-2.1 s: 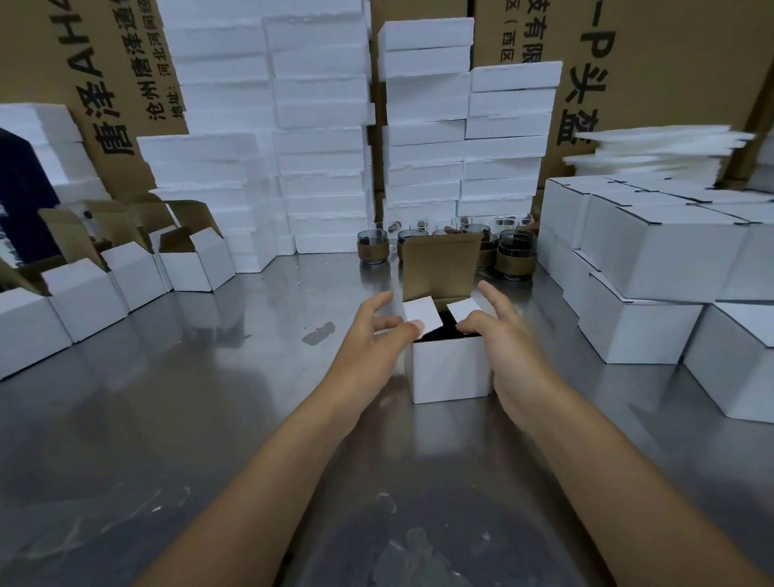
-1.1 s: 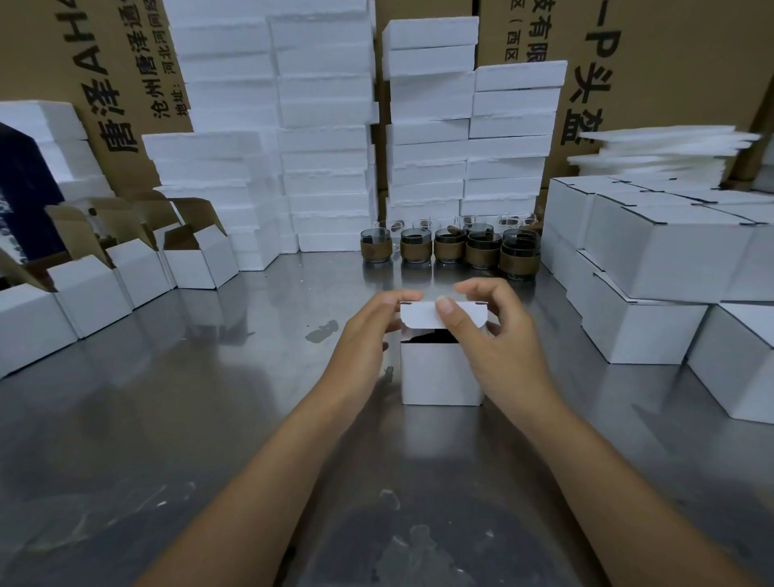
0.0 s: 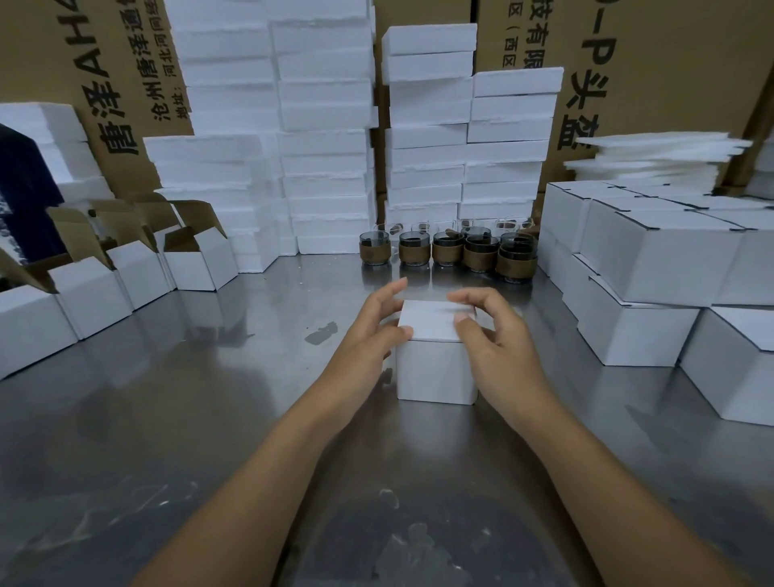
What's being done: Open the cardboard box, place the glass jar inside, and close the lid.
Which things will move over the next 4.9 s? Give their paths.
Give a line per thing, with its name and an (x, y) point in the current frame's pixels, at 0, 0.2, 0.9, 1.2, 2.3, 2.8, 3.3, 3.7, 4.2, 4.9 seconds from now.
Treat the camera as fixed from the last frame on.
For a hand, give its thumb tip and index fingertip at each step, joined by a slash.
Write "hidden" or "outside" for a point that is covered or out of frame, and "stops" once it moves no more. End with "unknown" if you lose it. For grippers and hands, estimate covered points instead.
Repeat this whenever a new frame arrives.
small white cardboard box: (435, 356) (437, 357) (636, 372) (658, 362) (662, 356) stops
small white cardboard box: hidden hidden hidden hidden outside outside outside (258, 307) (324, 317) (376, 319)
left hand: (408, 323)/(416, 279) (413, 320)/(418, 286) (380, 310)/(405, 310) (374, 316)/(393, 315) (283, 320)/(287, 311) outside (8, 371)/(15, 327) (321, 306)/(326, 275) (375, 304)/(377, 286) (379, 291)/(359, 290)
right hand: (456, 314)/(443, 301) (435, 319)/(426, 312) (613, 364)/(621, 338) (653, 353)/(646, 326) (482, 394)/(480, 402) (476, 398)/(471, 407) (476, 398)/(469, 407) (473, 395)/(473, 405) (474, 390)/(470, 401) (454, 362)/(450, 366)

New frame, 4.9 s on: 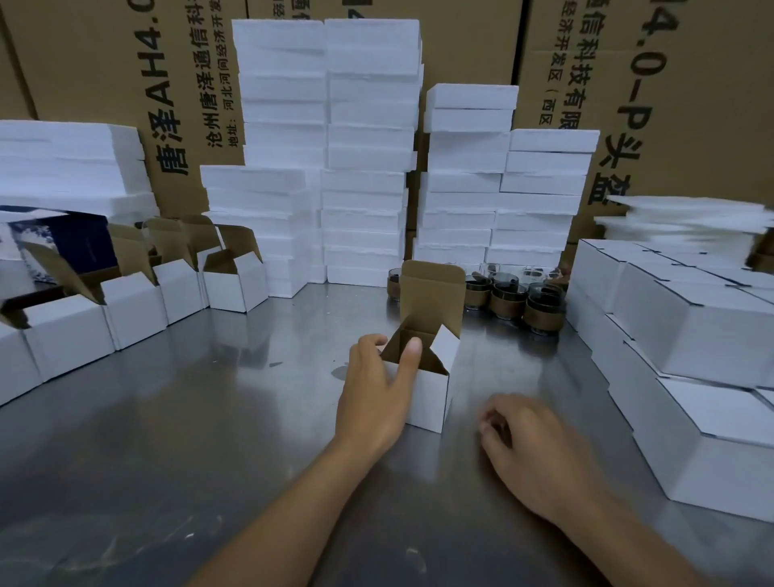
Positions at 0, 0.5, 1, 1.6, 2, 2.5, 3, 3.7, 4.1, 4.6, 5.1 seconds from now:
small white cardboard box: (422, 375) (441, 346) (453, 329) (471, 356) (485, 354) stops
glass jar with brown sleeve: (544, 311) (544, 311) (539, 305) (536, 253) (504, 363) (480, 392) (477, 387) (491, 369) (496, 385) (483, 390) (485, 387)
left hand: (417, 339)/(392, 332) (449, 363)/(416, 328) (464, 379)/(430, 335) (462, 379)/(429, 368) (436, 374)/(427, 397) (456, 383)/(472, 389) (455, 383)/(466, 392) (435, 366)/(465, 371) (440, 372)/(468, 379) (447, 373)/(462, 369) (468, 395)/(462, 371)
right hand: (483, 417)/(479, 420) (529, 330)/(549, 304) (520, 316)/(532, 313) (506, 253)/(563, 216) (470, 369)/(533, 317) (469, 397)/(494, 358) (453, 395)/(481, 357) (502, 378)/(479, 360) (461, 397)/(506, 351) (442, 423)/(489, 351) (458, 418)/(491, 352)

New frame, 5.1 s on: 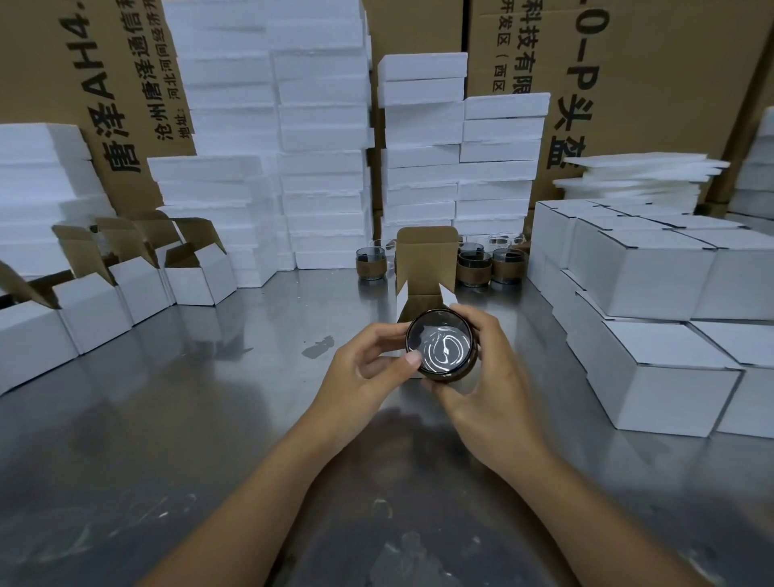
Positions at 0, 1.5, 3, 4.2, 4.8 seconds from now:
small white cardboard box: (426, 303) (426, 303) (453, 372) (451, 374) (446, 374)
glass jar with brown sleeve: (441, 345) (450, 335) (458, 309) (471, 303) (457, 321)
left hand: (424, 352)/(420, 333) (397, 331)/(417, 308) (432, 359)/(429, 351) (446, 359)/(435, 355) (439, 355)/(427, 355)
right hand: (420, 377)/(444, 311) (422, 350)/(462, 308) (449, 328)/(467, 284) (450, 332)/(462, 313) (442, 347)/(456, 337)

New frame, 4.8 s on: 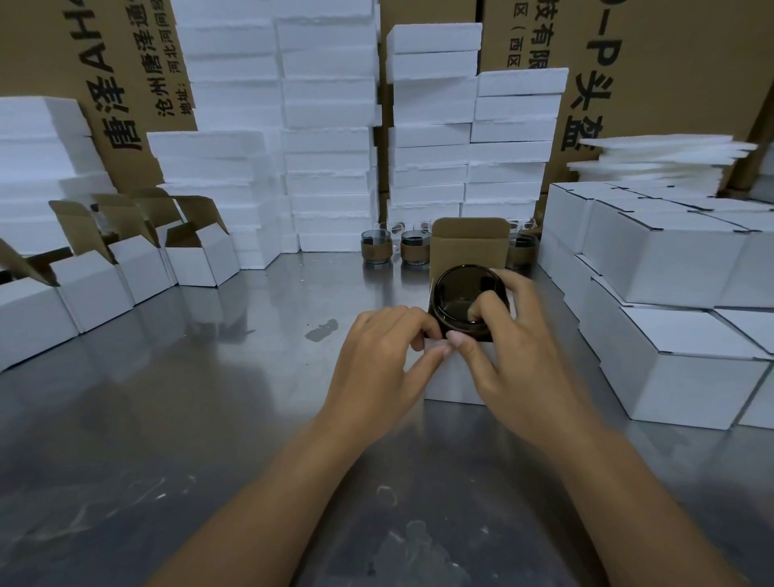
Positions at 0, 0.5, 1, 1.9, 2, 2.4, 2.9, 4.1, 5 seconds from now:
small white cardboard box: (457, 358) (457, 355) (462, 356) (455, 362) (455, 364) (452, 369) (448, 367) (446, 368) (439, 358)
glass jar with brown sleeve: (468, 304) (457, 322) (463, 331) hidden hidden hidden hidden hidden hidden
left hand: (447, 339)/(435, 339) (449, 342)/(436, 341) (421, 310)/(451, 301) (427, 322)/(432, 292) (416, 317)/(434, 306) (427, 312)/(420, 321) (442, 335)/(429, 308) (420, 318)/(434, 314) (407, 319)/(419, 303)
right hand: (451, 331)/(466, 321) (453, 330)/(451, 349) (485, 308)/(493, 284) (468, 322)/(475, 297) (471, 321)/(476, 311) (485, 281)/(459, 308) (456, 317)/(452, 310) (460, 308)/(454, 317) (404, 370)/(444, 319)

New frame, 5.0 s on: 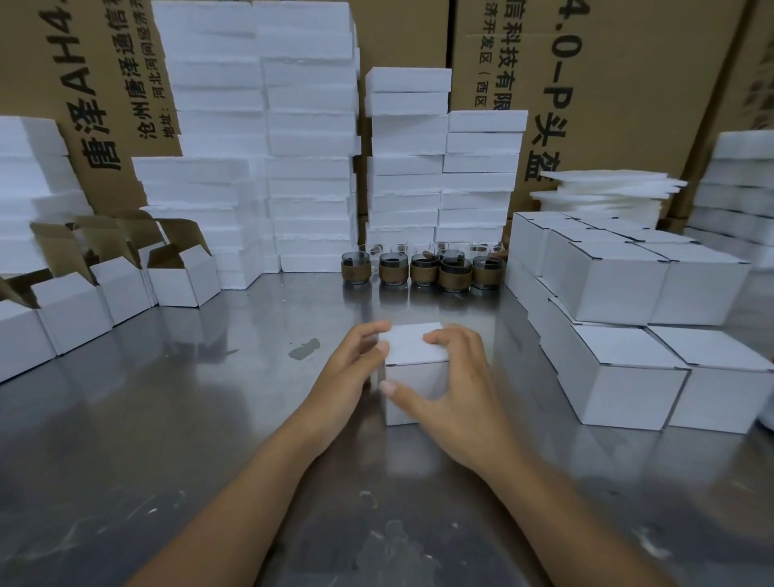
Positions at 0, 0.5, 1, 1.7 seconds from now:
small white cardboard box: (416, 373) (441, 373) (676, 291) (697, 312)
left hand: (387, 337)/(398, 322) (381, 346)/(384, 334) (372, 349)/(381, 344) (376, 357)/(386, 356)
right hand: (384, 384)/(420, 337) (428, 385)/(465, 327) (649, 299)/(724, 243) (654, 306)/(726, 274)

